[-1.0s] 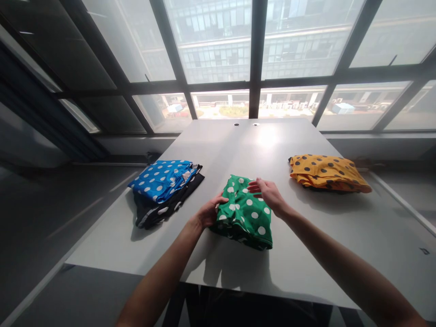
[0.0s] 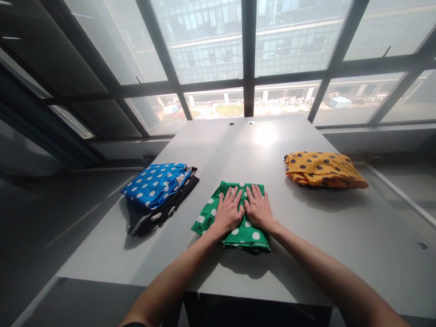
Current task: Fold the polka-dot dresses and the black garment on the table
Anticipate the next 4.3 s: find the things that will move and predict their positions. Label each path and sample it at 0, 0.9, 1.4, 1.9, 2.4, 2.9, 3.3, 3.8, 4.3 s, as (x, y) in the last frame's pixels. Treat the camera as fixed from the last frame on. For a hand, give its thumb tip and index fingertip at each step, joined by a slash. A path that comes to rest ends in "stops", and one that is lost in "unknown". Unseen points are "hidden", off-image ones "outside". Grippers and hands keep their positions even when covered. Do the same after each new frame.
green polka-dot dress: (235, 218) (234, 215) (236, 217) (263, 221) (309, 156) (330, 163) (333, 162) (325, 158) (325, 158)
left hand: (241, 205)/(242, 190) (241, 213)/(242, 199) (250, 242)/(253, 221) (265, 246)/(264, 220) (250, 227)/(248, 208) (251, 226)/(248, 207) (251, 227)/(249, 208) (251, 229)/(253, 213) (254, 229)/(255, 215)
right hand: (246, 200)/(246, 187) (249, 221)/(248, 203) (254, 211)/(255, 218) (277, 210)/(273, 198) (325, 142)/(318, 137) (346, 159)/(342, 158) (309, 161)/(316, 153) (300, 177)/(304, 161) (286, 176)/(286, 162)

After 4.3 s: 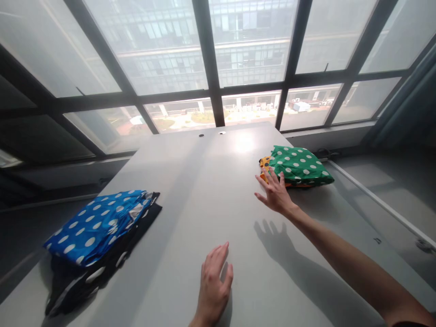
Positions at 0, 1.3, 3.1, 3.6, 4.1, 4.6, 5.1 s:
blue polka-dot dress: (99, 224) (99, 224) hidden hidden (173, 184) (227, 223) (232, 215)
left hand: (227, 264)/(229, 244) (130, 227)/(111, 217) unknown
right hand: (257, 191)/(256, 176) (215, 225)/(213, 215) (215, 225)/(212, 216) (216, 225)/(212, 215) (207, 217)/(185, 240) (240, 215)/(238, 211) (252, 211)/(252, 203)

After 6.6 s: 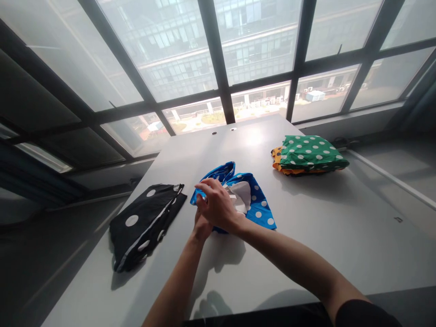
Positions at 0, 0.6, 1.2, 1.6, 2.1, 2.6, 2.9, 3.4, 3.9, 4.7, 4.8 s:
blue polka-dot dress: (238, 197) (236, 206) (237, 210) (219, 206) (220, 210) (231, 227) (231, 212) (230, 211) (231, 213) (228, 214) (228, 207)
left hand: (211, 199)/(211, 191) (224, 205)/(223, 196) (232, 180)/(231, 182) (180, 184)/(176, 181) (215, 245)/(219, 212) (210, 214)/(212, 218) (209, 153)/(208, 148) (197, 226)/(212, 214) (220, 242)/(228, 213) (208, 189)/(212, 190) (206, 151)/(208, 150)
right hand: (199, 194)/(193, 188) (240, 190)/(237, 188) (237, 195)/(223, 190) (251, 195)/(241, 199) (253, 233)/(241, 218) (261, 197)/(258, 195) (239, 139)/(240, 139) (273, 205)/(250, 207) (261, 210)/(255, 210) (247, 177)/(246, 174) (232, 133)/(232, 135)

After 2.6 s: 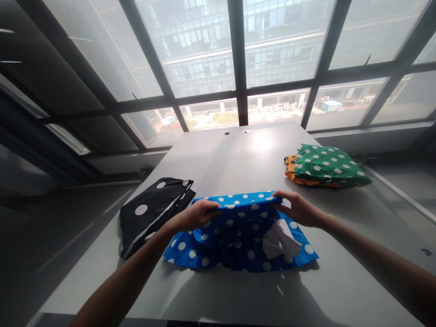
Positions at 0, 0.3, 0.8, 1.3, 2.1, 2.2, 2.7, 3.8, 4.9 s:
blue polka-dot dress: (240, 232) (238, 216) (238, 215) (239, 217) (237, 218) (237, 210) (239, 209) (246, 241) (251, 237)
left hand: (221, 215)/(221, 219) (223, 153)/(222, 148) (203, 225)/(219, 215) (224, 245)/(235, 216) (218, 189)/(222, 191) (220, 150)/(222, 150) (231, 188)/(235, 182) (241, 261)/(244, 237) (251, 253)/(251, 232)
right hand: (273, 205)/(270, 203) (255, 142)/(255, 142) (283, 215)/(259, 214) (271, 218)/(264, 218) (260, 182)/(258, 178) (248, 136)/(248, 137) (241, 173)/(239, 168) (258, 283)/(251, 245) (252, 243)/(250, 227)

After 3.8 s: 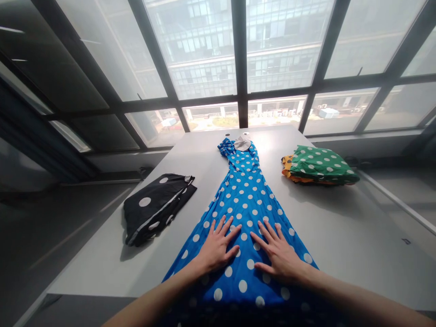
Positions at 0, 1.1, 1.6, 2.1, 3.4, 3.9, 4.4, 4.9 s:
blue polka-dot dress: (244, 232) (249, 229) (248, 232) (247, 228) (255, 226) (252, 228) (245, 227) (246, 229)
left hand: (239, 249)/(242, 228) (249, 242)/(248, 224) (240, 188)/(239, 182) (227, 175)/(220, 169) (222, 168)/(220, 165) (222, 166)/(222, 169) (220, 166)/(215, 157) (246, 181)/(246, 174)
right hand: (254, 268)/(249, 235) (250, 234)/(248, 220) (252, 172)/(248, 165) (231, 173)/(232, 170) (288, 137)/(282, 141) (242, 165)/(239, 168) (248, 196)/(247, 185) (250, 178)/(250, 170)

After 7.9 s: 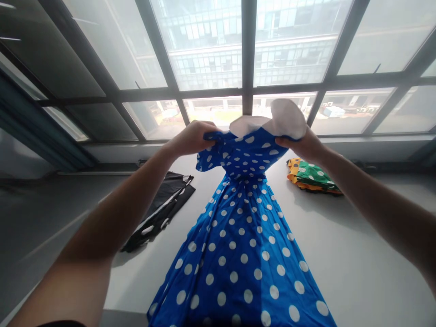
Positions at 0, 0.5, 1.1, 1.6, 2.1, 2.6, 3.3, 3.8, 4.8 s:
blue polka-dot dress: (240, 232) (242, 250) (243, 206) (240, 204) (240, 202) (241, 205) (241, 207) (246, 209) (241, 203)
left hand: (220, 142)/(222, 143) (217, 280)/(237, 255) (228, 183)/(236, 175) (222, 237)/(232, 214) (258, 232)/(264, 220) (242, 189)/(249, 185) (239, 189)/(238, 180) (230, 172)/(230, 167) (262, 233)/(271, 223)
right hand: (273, 142)/(275, 129) (278, 286)/(260, 268) (263, 186)/(260, 184) (286, 225)/(268, 225) (290, 256)/(278, 229) (260, 191)/(255, 184) (249, 201)/(249, 189) (263, 173)/(266, 168) (284, 224)/(275, 223)

